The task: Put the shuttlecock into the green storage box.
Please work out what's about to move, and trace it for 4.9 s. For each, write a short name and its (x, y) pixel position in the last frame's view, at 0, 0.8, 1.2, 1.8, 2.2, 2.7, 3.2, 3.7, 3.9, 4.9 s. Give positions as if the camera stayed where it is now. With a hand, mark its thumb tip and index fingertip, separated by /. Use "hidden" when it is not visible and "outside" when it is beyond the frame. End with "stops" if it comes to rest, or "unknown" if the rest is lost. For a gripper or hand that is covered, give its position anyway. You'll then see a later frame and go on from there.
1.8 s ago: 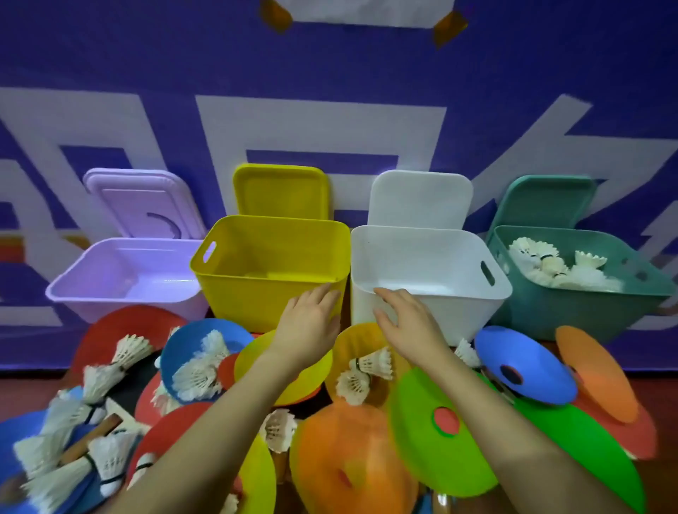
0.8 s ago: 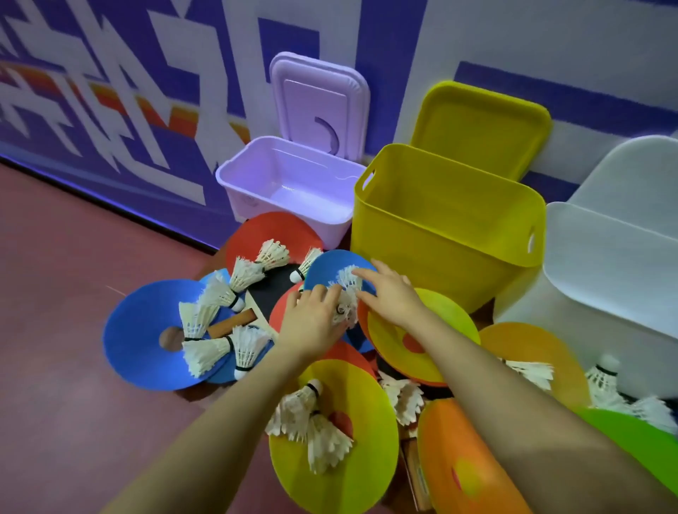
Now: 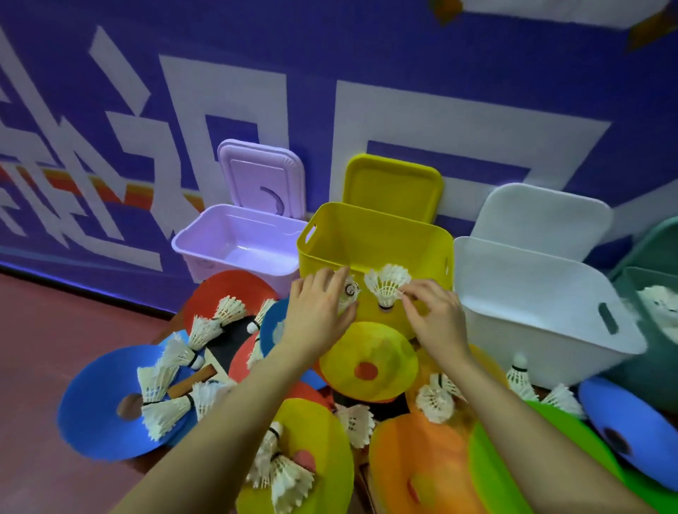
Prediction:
white shuttlecock: (388, 284) outside outside outside hidden hidden hidden hidden hidden hidden
white shuttlecock: (349, 289) outside outside outside hidden hidden hidden hidden hidden hidden
white shuttlecock: (280, 333) (280, 333) (280, 333) (280, 333) (280, 333) (280, 333) (280, 333) (280, 333) (292, 340) (356, 333)
white shuttlecock: (203, 332) (203, 332) (203, 332) (203, 332) (203, 332) (203, 332) (203, 332) (203, 332) (205, 324) (289, 296)
left hand: (355, 300)/(343, 273) outside outside outside (645, 326)/(644, 293) (477, 318)/(476, 291) (316, 331)/(316, 301) (217, 331)/(215, 303) (218, 338)/(220, 311) (286, 311)/(294, 290)
right hand: (401, 293)/(398, 293) outside outside outside outside (524, 351)/(524, 328) (356, 350)/(356, 326) (265, 334)/(284, 301) (272, 346)/(287, 310) (340, 335)/(353, 308)

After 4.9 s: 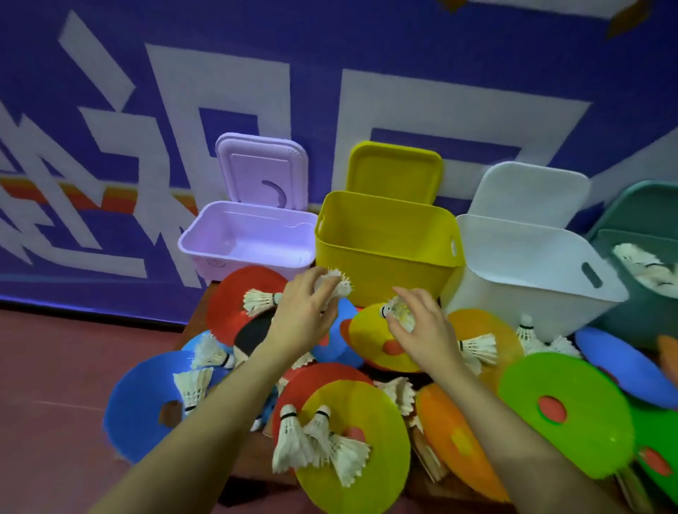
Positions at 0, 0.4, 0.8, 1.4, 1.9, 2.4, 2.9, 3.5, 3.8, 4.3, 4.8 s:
white shuttlecock: (398, 312) (575, 323) outside outside hidden hidden hidden hidden hidden hidden hidden
white shuttlecock: (337, 284) (537, 289) outside outside hidden hidden hidden hidden hidden hidden hidden
white shuttlecock: (479, 349) (479, 349) (479, 349) (479, 349) (479, 349) (479, 349) (479, 349) (479, 349) (481, 341) (550, 311) outside
white shuttlecock: (469, 364) (469, 364) (469, 364) (469, 364) (469, 364) (469, 364) (469, 364) (469, 364) (469, 363) (517, 320) outside
left hand: (334, 298)/(337, 278) (532, 306)/(536, 281) (676, 272)/(673, 257) outside (660, 283)/(645, 266) (643, 283)/(632, 257) (538, 324)/(530, 296) (487, 376)/(466, 331) (469, 380)/(459, 356) (520, 332)/(506, 299) outside/(673, 257)
right hand: (389, 315)/(392, 289) (572, 323)/(584, 293) outside outside (670, 279)/(662, 267) (676, 287)/(669, 271) (575, 325)/(567, 307) (483, 362)/(478, 330) (489, 351)/(488, 330) (565, 327)/(562, 309) outside

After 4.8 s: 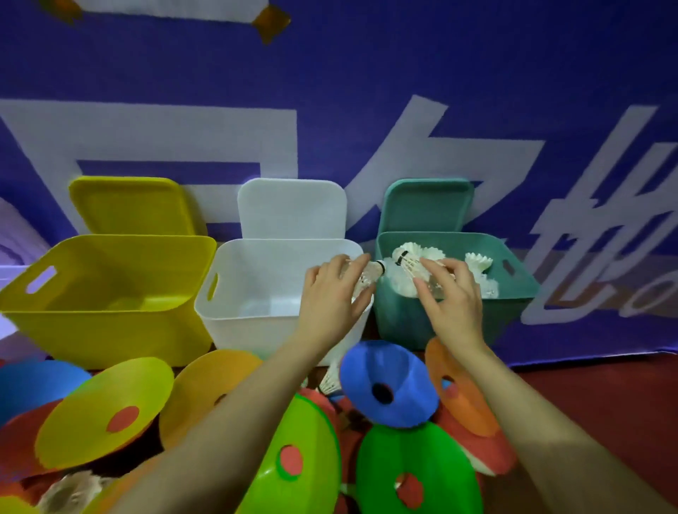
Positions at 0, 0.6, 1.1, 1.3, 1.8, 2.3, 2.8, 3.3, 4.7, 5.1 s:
white shuttlecock: (415, 265) (493, 282) hidden hidden hidden hidden hidden hidden hidden hidden
white shuttlecock: (367, 276) (483, 270) hidden hidden hidden hidden hidden hidden hidden hidden
white shuttlecock: outside outside outside outside outside outside outside outside (146, 328) (390, 239)
white shuttlecock: outside outside outside outside outside outside outside outside (199, 346) (418, 265)
white shuttlecock: (72, 493) (72, 493) (72, 493) (72, 493) (72, 493) (72, 493) (72, 493) (39, 499) (249, 355) (453, 260)
left hand: (369, 286)/(362, 263) (487, 276)/(479, 257) (483, 284)/(478, 260) (456, 280)/(451, 253) (296, 322)/(298, 286) (62, 449)/(77, 405) outside outside (185, 355)/(173, 320) (411, 264)/(398, 243)
right hand: (418, 279)/(421, 264) (507, 279)/(506, 280) (501, 279)/(497, 272) (490, 280)/(492, 262) (346, 327)/(341, 303) (118, 443)/(130, 405) (71, 502)/(51, 481) (43, 472)/(56, 468) (266, 343)/(265, 335) (470, 254)/(462, 247)

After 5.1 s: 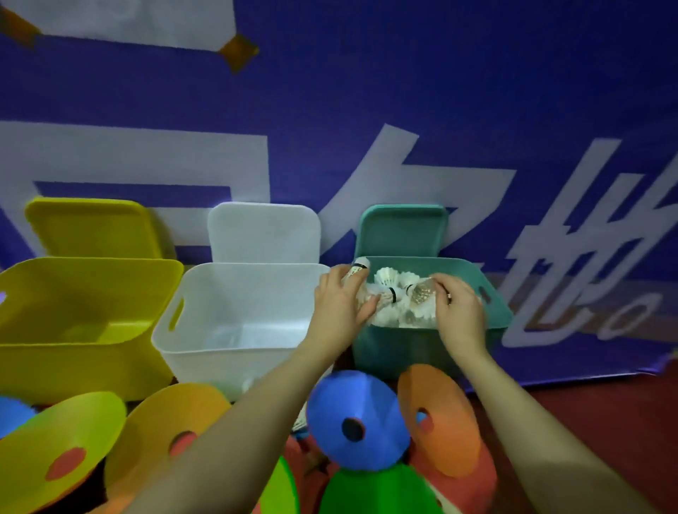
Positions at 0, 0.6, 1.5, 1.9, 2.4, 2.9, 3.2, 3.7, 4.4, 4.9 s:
white shuttlecock: (356, 271) (409, 266) hidden hidden hidden hidden hidden hidden hidden hidden
white shuttlecock: (386, 297) (425, 284) hidden hidden hidden hidden hidden hidden hidden hidden
white shuttlecock: (423, 291) (451, 284) hidden hidden hidden hidden hidden hidden hidden hidden
white shuttlecock: outside outside outside outside outside outside outside outside outside (92, 432)
white shuttlecock: outside outside outside outside outside outside outside outside outside (190, 468)
left hand: (378, 297)/(366, 273) (425, 275)/(414, 257) (383, 298)/(381, 272) (253, 380)/(261, 341) outside/(18, 452) outside outside outside outside (79, 485)/(97, 424)
right hand: (439, 286)/(431, 277) (452, 276)/(448, 268) (420, 295)/(418, 278) (308, 369)/(307, 352) (80, 465)/(85, 442) outside outside outside outside (184, 469)/(186, 436)

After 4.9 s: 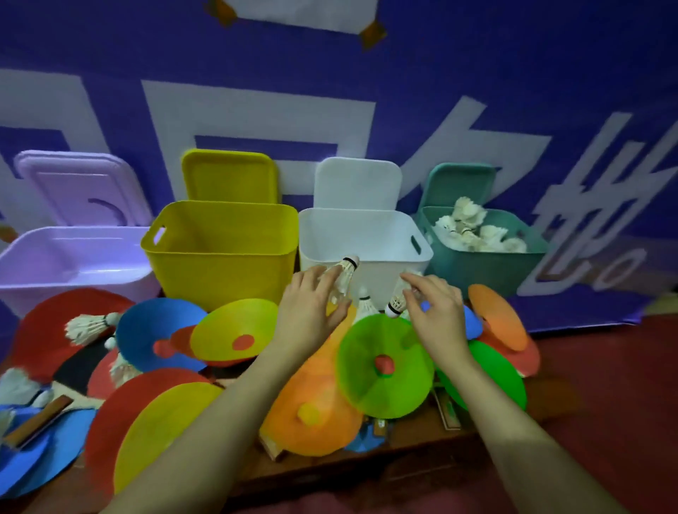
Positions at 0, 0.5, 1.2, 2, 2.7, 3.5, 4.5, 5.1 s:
white shuttlecock: (343, 276) (455, 223) (465, 233) (474, 233) hidden hidden hidden hidden
white shuttlecock: (400, 297) (495, 237) (498, 227) (493, 232) hidden hidden hidden hidden
white shuttlecock: outside outside outside outside outside outside (6, 420) (32, 369)
white shuttlecock: (21, 388) (21, 388) (21, 388) (21, 388) (21, 388) (21, 388) (26, 378) (113, 340)
left hand: (348, 299)/(336, 276) (455, 235)/(450, 215) (470, 237)/(464, 225) (468, 235)/(464, 219) (357, 287)/(350, 265) (101, 351)/(103, 341) (5, 422)/outside (42, 379)/(32, 354)
right hand: (406, 291)/(401, 276) (507, 226)/(502, 214) (506, 218)/(500, 212) (494, 231)/(490, 220) (385, 278)/(380, 266) (151, 311)/(144, 300) (9, 394)/(28, 376) (101, 361)/(111, 320)

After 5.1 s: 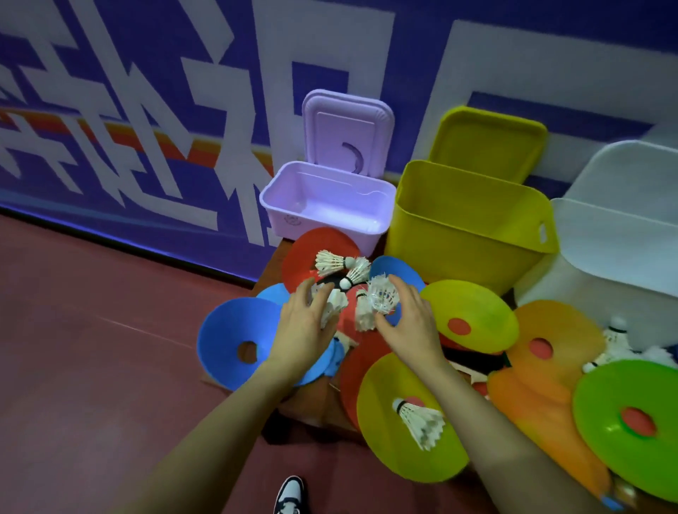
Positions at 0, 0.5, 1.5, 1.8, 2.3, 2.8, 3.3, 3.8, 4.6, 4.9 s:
white shuttlecock: (332, 301) (603, 347) outside outside outside outside outside outside hidden hidden
white shuttlecock: (382, 295) (676, 386) outside outside outside outside outside outside hidden hidden
left hand: (339, 313)/(331, 287) (611, 373)/(590, 321) outside outside outside outside outside (637, 366)/(605, 326) (355, 300)/(340, 284) (339, 284)/(333, 257)
right hand: (376, 313)/(387, 277) (659, 403)/outside outside outside outside outside outside (669, 369)/(652, 335) (381, 304)/(370, 273) (358, 321)/(351, 298)

